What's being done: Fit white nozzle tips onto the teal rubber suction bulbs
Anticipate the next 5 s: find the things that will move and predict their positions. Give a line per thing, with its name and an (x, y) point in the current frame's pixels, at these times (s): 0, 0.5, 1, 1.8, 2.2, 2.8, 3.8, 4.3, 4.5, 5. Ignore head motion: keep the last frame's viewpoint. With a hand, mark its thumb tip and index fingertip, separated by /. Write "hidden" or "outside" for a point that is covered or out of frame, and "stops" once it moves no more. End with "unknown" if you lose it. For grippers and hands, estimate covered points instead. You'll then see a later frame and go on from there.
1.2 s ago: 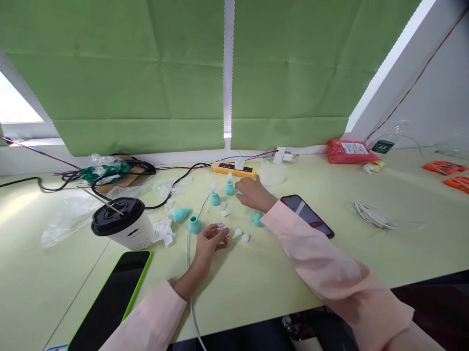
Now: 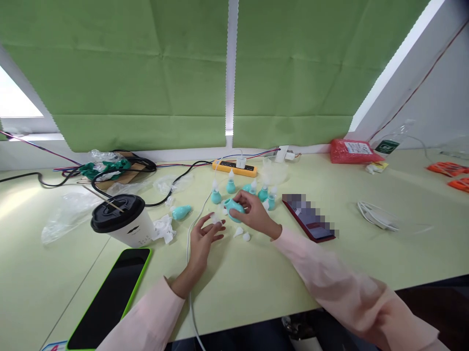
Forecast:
teal rubber bulb: (235, 210) (238, 232) (237, 233) (242, 232) (244, 230) (250, 235) (262, 231) (259, 235) (257, 236) (255, 237)
clear plastic connector: (215, 219) (219, 224) (220, 224) (224, 227) (226, 226) (236, 226) (242, 228) (242, 231) (240, 234) (240, 235)
left hand: (221, 222)/(216, 214) (224, 224)/(224, 220) (222, 226)/(218, 213) (227, 227)/(226, 220) (227, 229)/(230, 218) (224, 226)/(227, 205) (230, 231)/(236, 222) (231, 233)/(239, 226) (231, 234)/(239, 228) (232, 237)/(239, 230)
right hand: (230, 210)/(236, 207) (232, 236)/(231, 225) (232, 237)/(231, 227) (233, 235)/(236, 226) (233, 232)/(237, 224) (241, 222)/(237, 226) (249, 236)/(245, 225) (248, 239)/(244, 228) (245, 241)/(241, 230) (243, 242)/(239, 232)

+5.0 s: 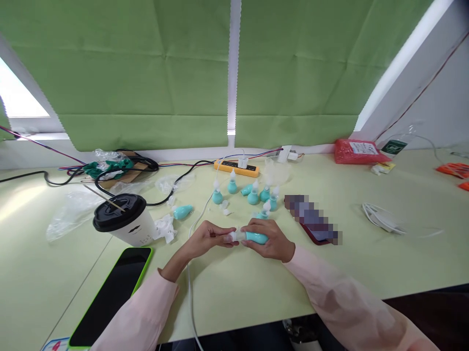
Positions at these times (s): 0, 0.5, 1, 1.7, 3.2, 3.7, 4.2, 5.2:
teal rubber bulb: (256, 238) (269, 221) (281, 220) stops
clear plastic connector: (240, 236) (260, 214) (282, 212) hidden hidden hidden hidden hidden
white nozzle tip: (233, 236) (255, 209) (282, 206) stops
teal rubber bulb: (246, 190) (246, 190) (246, 190) (246, 190) (245, 224) (256, 231) stops
left hand: (232, 238)/(239, 231) (227, 223)/(230, 213) (230, 231)/(234, 224) (240, 198)/(241, 192) (250, 226)/(247, 222) (226, 217)/(230, 214) (216, 217)/(219, 214) (225, 216)/(227, 206)
right hand: (243, 243)/(239, 232) (260, 221)/(261, 213) (281, 216)/(282, 213) (280, 214)/(285, 193) (246, 232)/(247, 213) (256, 235)/(254, 221) (252, 237)/(253, 223) (249, 237)/(249, 228)

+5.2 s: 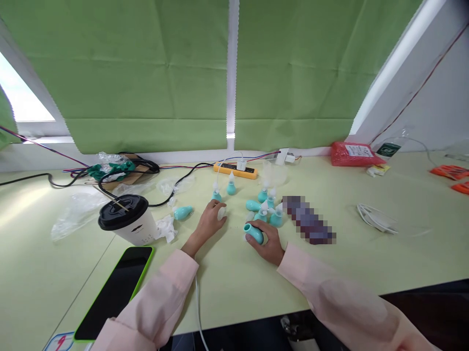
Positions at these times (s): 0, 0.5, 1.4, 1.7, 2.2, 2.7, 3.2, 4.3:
teal rubber bulb: (254, 233) (254, 232) (239, 249) (235, 249) stops
clear plastic connector: (223, 212) (232, 224) (227, 220) (227, 218) (230, 220) (231, 221) (239, 232) (239, 233)
left hand: (225, 216)/(226, 207) (232, 224)/(236, 219) (234, 231)/(238, 224) (235, 226)/(238, 226) (242, 231)/(245, 236) (234, 224)/(235, 211) (244, 244)/(243, 219) (245, 244)/(244, 220)
right hand: (247, 236)/(247, 227) (248, 236)/(245, 224) (241, 254)/(239, 242) (240, 257)/(236, 240) (247, 237)/(242, 232) (248, 233)/(247, 233) (246, 236)/(244, 234) (249, 240)/(245, 239)

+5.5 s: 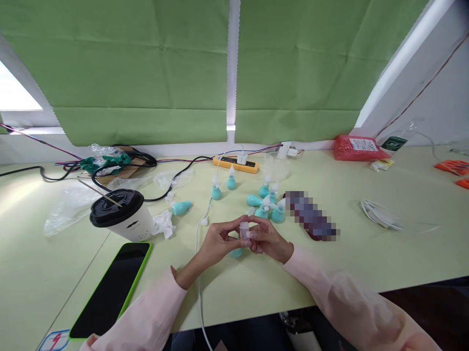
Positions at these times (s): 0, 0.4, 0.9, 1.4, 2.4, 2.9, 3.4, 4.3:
teal rubber bulb: (236, 253) (236, 253) (223, 232) (223, 238) (228, 240) (221, 236) (223, 237) (209, 226)
clear plastic connector: (245, 232) (251, 228) (255, 223) (245, 238) (248, 237) (243, 237) (242, 238) (225, 217)
left hand: (248, 244)/(247, 215) (247, 242)/(243, 205) (230, 241)/(231, 228) (231, 241)/(232, 241) (239, 239)/(237, 243) (235, 245)/(233, 233) (238, 247)/(236, 234) (222, 223)/(223, 215)
right hand: (249, 235)/(241, 223) (254, 227)/(252, 219) (254, 228)/(250, 216) (244, 249)/(244, 237) (243, 250)/(242, 238) (251, 244)/(246, 232) (247, 242)/(243, 239) (250, 231)/(244, 218)

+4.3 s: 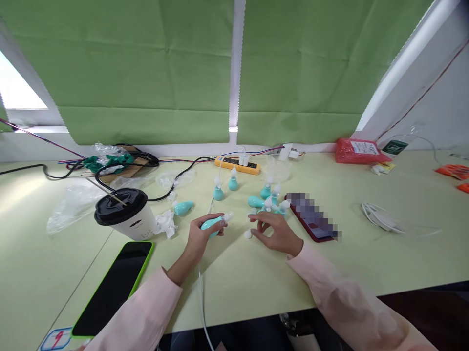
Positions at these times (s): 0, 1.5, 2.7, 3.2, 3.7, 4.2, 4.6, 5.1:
teal rubber bulb: (212, 226) (221, 236) (231, 236) (226, 210) stops
clear plastic connector: (227, 217) (239, 237) (246, 230) (229, 207) stops
white nozzle tip: (248, 234) (248, 236) (255, 225) (231, 202) (228, 199) stops
white nozzle tip: hidden hidden hidden hidden hidden hidden (230, 231) (240, 242)
left hand: (225, 223)/(225, 216) (238, 244)/(237, 234) (241, 238)/(238, 232) (231, 212)/(230, 207) (218, 217)/(216, 209) (204, 223)/(205, 221) (229, 234)/(229, 232) (191, 208)/(197, 205)
right hand: (252, 231)/(246, 219) (251, 246)/(251, 233) (256, 233)/(255, 214) (297, 206)/(294, 209) (307, 203)/(302, 208) (286, 215)/(284, 217) (241, 247)/(240, 218) (240, 244)/(240, 243)

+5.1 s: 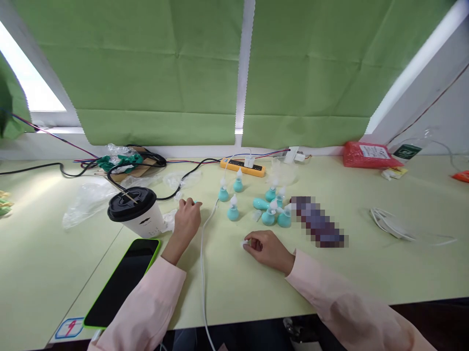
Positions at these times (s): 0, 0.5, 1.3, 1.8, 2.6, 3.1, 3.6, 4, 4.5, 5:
teal rubber bulb: (192, 205) (192, 206) (234, 246) (227, 236) (219, 224) stops
clear plastic connector: (256, 215) (256, 215) (256, 215) (256, 215) (252, 216) (248, 217) (249, 230) stops
left hand: (197, 208)/(202, 205) (197, 210)/(201, 211) (240, 233)/(244, 231) (234, 230)/(238, 226) (258, 219)/(257, 222) (247, 224)/(245, 217) (250, 235)/(252, 222) (248, 237)/(252, 224) stops
right hand: (245, 245)/(244, 244) (244, 247)/(242, 245) (247, 244)/(243, 230) (256, 233)/(253, 231) (269, 225)/(270, 220) (262, 229)/(261, 224) (256, 236)/(254, 235) (257, 236)/(252, 235) stops

